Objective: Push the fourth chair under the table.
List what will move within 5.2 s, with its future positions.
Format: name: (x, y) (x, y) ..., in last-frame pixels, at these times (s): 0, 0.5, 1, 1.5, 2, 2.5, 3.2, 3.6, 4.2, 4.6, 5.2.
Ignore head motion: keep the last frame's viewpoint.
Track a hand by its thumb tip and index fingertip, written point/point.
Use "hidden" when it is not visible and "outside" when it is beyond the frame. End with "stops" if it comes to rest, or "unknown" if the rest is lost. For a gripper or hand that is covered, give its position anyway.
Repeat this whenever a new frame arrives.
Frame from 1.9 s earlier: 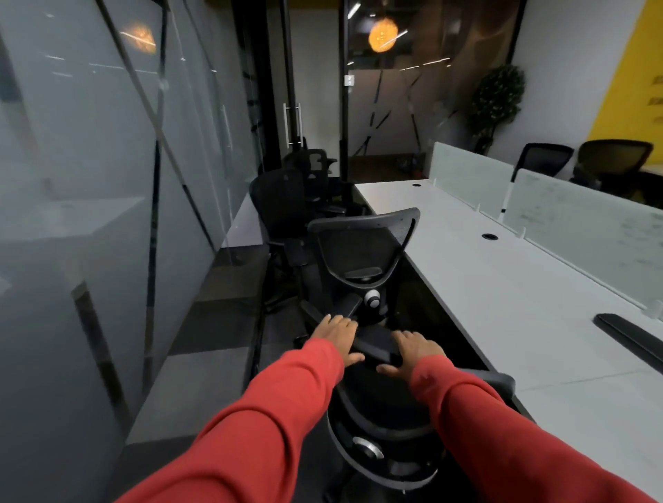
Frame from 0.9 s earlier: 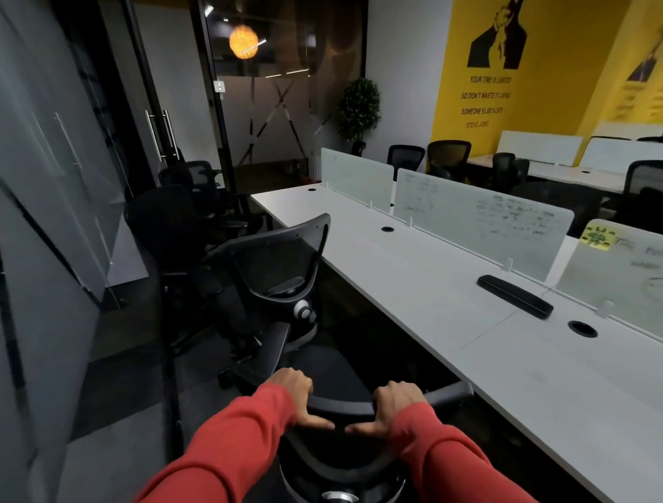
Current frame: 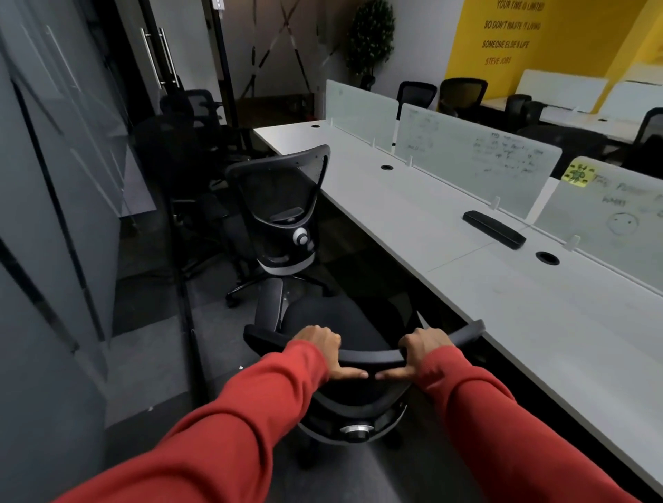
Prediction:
black mesh office chair: (347, 382) (404, 487) outside outside outside outside outside outside outside hidden hidden
left hand: (366, 377)/(327, 349) (414, 493)/(357, 441) outside outside outside outside outside outside unknown
right hand: (377, 383)/(413, 361) outside/(475, 469) outside outside outside outside outside outside unknown

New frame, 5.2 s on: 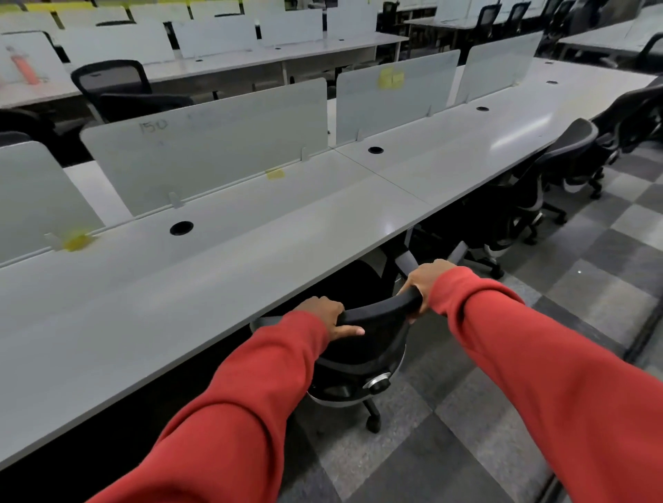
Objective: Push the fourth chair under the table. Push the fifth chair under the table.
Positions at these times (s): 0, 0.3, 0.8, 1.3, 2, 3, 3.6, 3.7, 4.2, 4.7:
black mesh office chair: (357, 353) (371, 328) (403, 299) (413, 287) (387, 315) hidden hidden hidden hidden hidden
left hand: (364, 332)/(335, 320) (377, 309)/(347, 301) (395, 286)/(355, 290) (396, 272)/(358, 277) (242, 291)/(213, 289) unknown
right hand: (407, 325)/(393, 300) (418, 301)/(390, 275) (414, 275)/(396, 261) (411, 254)/(395, 249) (242, 273)/(234, 267) unknown

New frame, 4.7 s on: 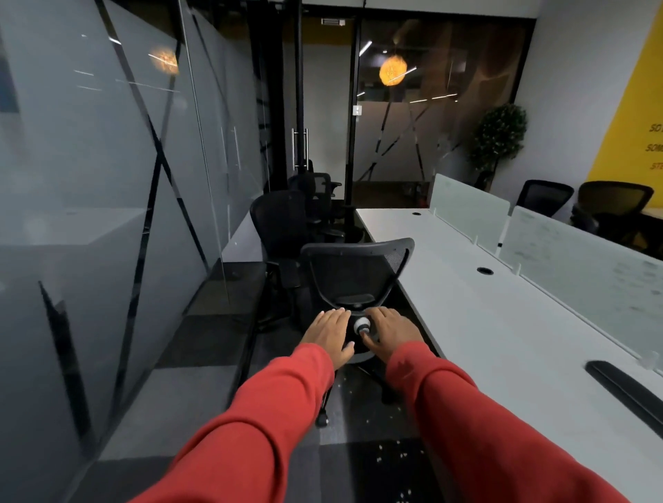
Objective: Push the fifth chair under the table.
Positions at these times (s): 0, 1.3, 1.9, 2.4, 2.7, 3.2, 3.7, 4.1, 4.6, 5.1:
black mesh office chair: (352, 301) (354, 294) (352, 297) (347, 298) (338, 305) (333, 324) (337, 352) (355, 355) (361, 337) (360, 321)
left hand: (353, 338)/(347, 304) (362, 256)/(355, 250) (367, 255)/(354, 253) (359, 259)/(346, 257) (342, 266)/(334, 261) (333, 274)/(330, 276) (341, 303)/(327, 299) (352, 304)/(343, 296) (356, 287)/(361, 277) (354, 264)/(367, 264)
right hand: (362, 330)/(366, 312) (366, 255)/(370, 245) (366, 259)/(373, 254) (357, 259)/(369, 257) (341, 266)/(357, 263) (338, 282)/(352, 279) (339, 307)/(359, 305) (349, 306)/(374, 309) (357, 289)/(378, 292) (353, 268)/(373, 276)

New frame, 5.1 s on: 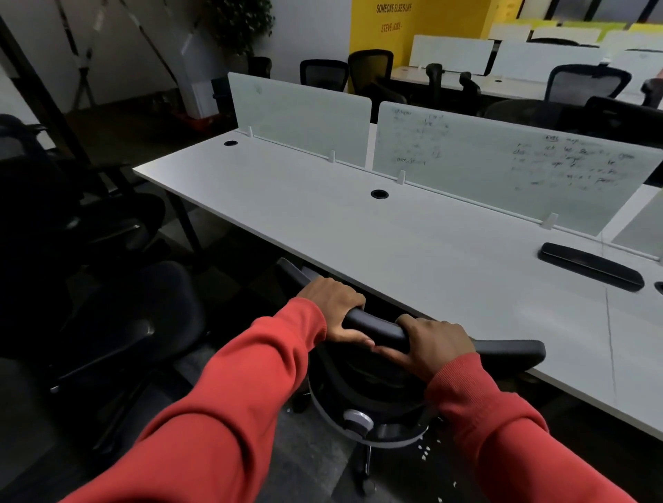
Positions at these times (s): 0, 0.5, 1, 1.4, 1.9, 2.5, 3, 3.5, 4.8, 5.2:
black mesh office chair: (368, 382) (368, 389) (367, 391) (346, 401) (319, 421) (343, 502) outside outside outside outside
left hand: (374, 339)/(359, 307) (356, 313)/(344, 289) (321, 314)/(317, 286) (268, 319)/(270, 293) (208, 329)/(232, 302) (222, 389)/(264, 357) outside/(377, 472) outside outside outside
right hand: (372, 345)/(400, 328) (359, 322)/(390, 307) (333, 321)/(368, 313) (268, 323)/(322, 335) (211, 337)/(249, 370) (234, 402)/(255, 462) outside outside outside outside

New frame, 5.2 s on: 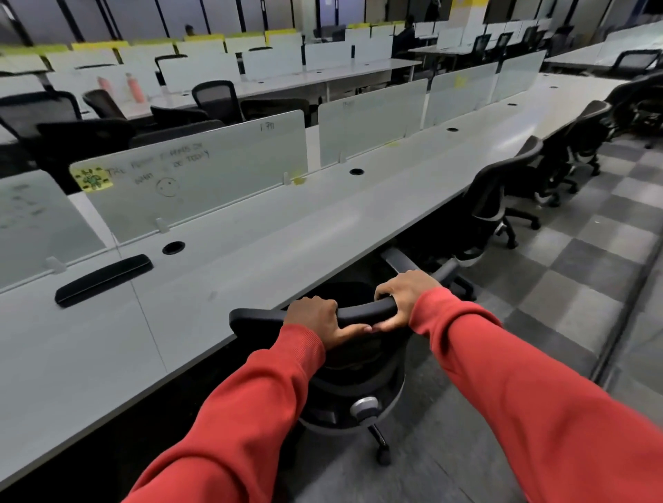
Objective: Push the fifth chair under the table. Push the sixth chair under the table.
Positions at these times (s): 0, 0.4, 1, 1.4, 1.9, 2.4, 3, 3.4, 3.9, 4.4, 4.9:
black mesh office chair: (350, 363) (344, 344) (341, 330) (329, 334) (329, 334) hidden hidden hidden hidden hidden hidden
left hand: (371, 327)/(328, 321) (371, 286)/(333, 288) (391, 253)/(358, 263) (371, 233)/(352, 257) (213, 320)/(192, 324) outside unknown
right hand: (371, 324)/(379, 299) (372, 284)/(372, 267) (389, 250)/(378, 242) (371, 230)/(357, 228) (217, 308)/(201, 297) outside unknown

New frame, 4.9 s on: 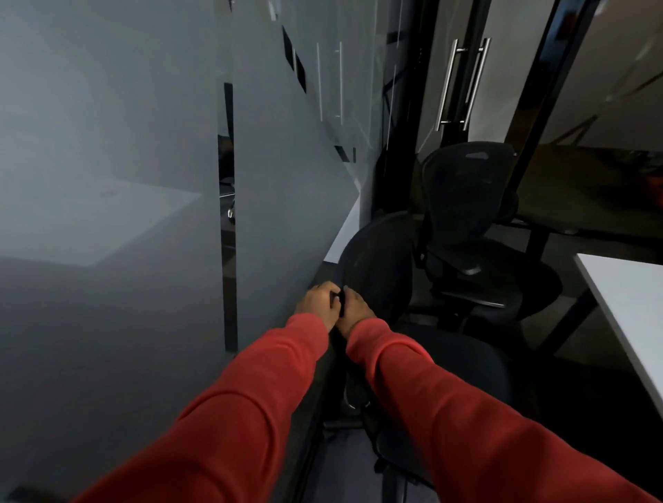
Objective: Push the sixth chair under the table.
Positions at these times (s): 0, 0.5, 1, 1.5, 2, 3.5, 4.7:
black mesh office chair: (394, 327) (396, 347) (406, 385) (413, 392) (426, 437) outside outside
left hand: (333, 299)/(336, 293) (347, 280)/(348, 277) (397, 324)/(365, 329) (446, 421)/(421, 386) outside/(432, 454) unknown
right hand: (332, 309)/(346, 288) (337, 339)/(351, 299) (464, 436)/(438, 395) (476, 438)/(516, 429) outside unknown

